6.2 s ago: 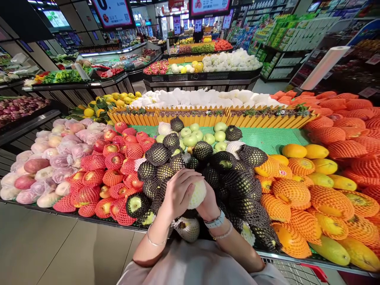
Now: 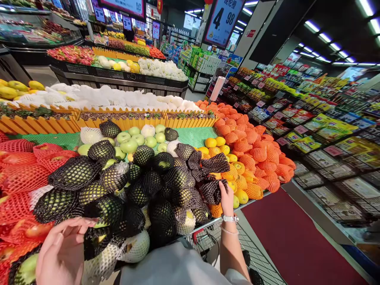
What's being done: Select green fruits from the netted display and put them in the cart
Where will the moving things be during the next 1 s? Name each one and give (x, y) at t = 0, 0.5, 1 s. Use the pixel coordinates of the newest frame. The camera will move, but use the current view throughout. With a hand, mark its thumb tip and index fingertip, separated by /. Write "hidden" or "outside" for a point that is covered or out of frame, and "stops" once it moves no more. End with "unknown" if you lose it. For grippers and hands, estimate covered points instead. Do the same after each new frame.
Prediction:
black foam net sleeve: (215, 168) (230, 177) (165, 208)
left hand: (66, 231)/(78, 223) (53, 246)/(67, 240) (144, 224)/(145, 210)
right hand: (220, 182)/(218, 184) (246, 179)/(237, 167) unknown

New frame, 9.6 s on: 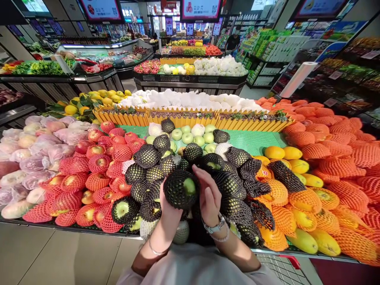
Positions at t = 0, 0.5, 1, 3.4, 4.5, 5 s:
left hand: (165, 182)/(172, 179) (161, 179)/(166, 179) (162, 176)/(166, 176) (171, 200)/(167, 194) (155, 182)/(167, 174) unknown
right hand: (207, 188)/(194, 174) (190, 191)/(186, 170) (188, 186)/(182, 183) (197, 187)/(179, 186) (175, 202)/(184, 168) (190, 195)/(178, 173)

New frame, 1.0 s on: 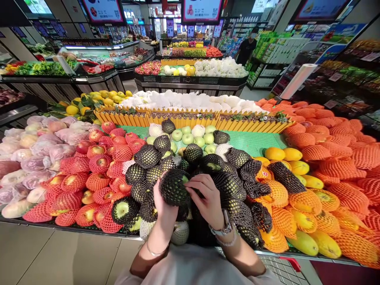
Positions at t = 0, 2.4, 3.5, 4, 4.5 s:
green apple: (176, 187) (183, 188) (179, 187) (177, 193) (189, 200)
black foam net sleeve: (175, 188) (185, 188) (178, 187) (177, 195) (188, 200)
left hand: (162, 176)/(166, 176) (171, 200)/(167, 194) (155, 182)/(166, 174) unknown
right hand: (188, 186)/(182, 183) (196, 187)/(179, 186) (175, 202)/(184, 168) (189, 195)/(178, 173) (196, 196)/(185, 199)

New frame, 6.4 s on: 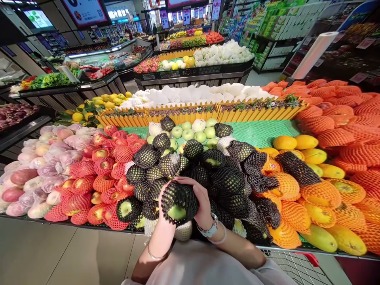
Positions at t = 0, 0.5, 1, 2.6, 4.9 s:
green apple: (179, 203) (181, 194) (182, 182) (169, 195) (205, 120)
black foam net sleeve: (179, 201) (181, 194) (180, 182) (169, 197) (205, 120)
right hand: (193, 184)/(178, 182) (196, 193)/(181, 180) (172, 191)/(177, 171) (166, 199)/(152, 184) unknown

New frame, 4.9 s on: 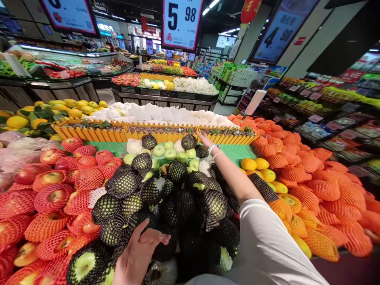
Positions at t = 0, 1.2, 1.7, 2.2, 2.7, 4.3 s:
black foam net sleeve: hidden (272, 216) (201, 232) (198, 236) (181, 253) hidden
left hand: (122, 241)/(143, 220) (157, 242)/(170, 237) (188, 249)/(185, 237) (181, 268)/(184, 276) (158, 250)/(159, 239) unknown

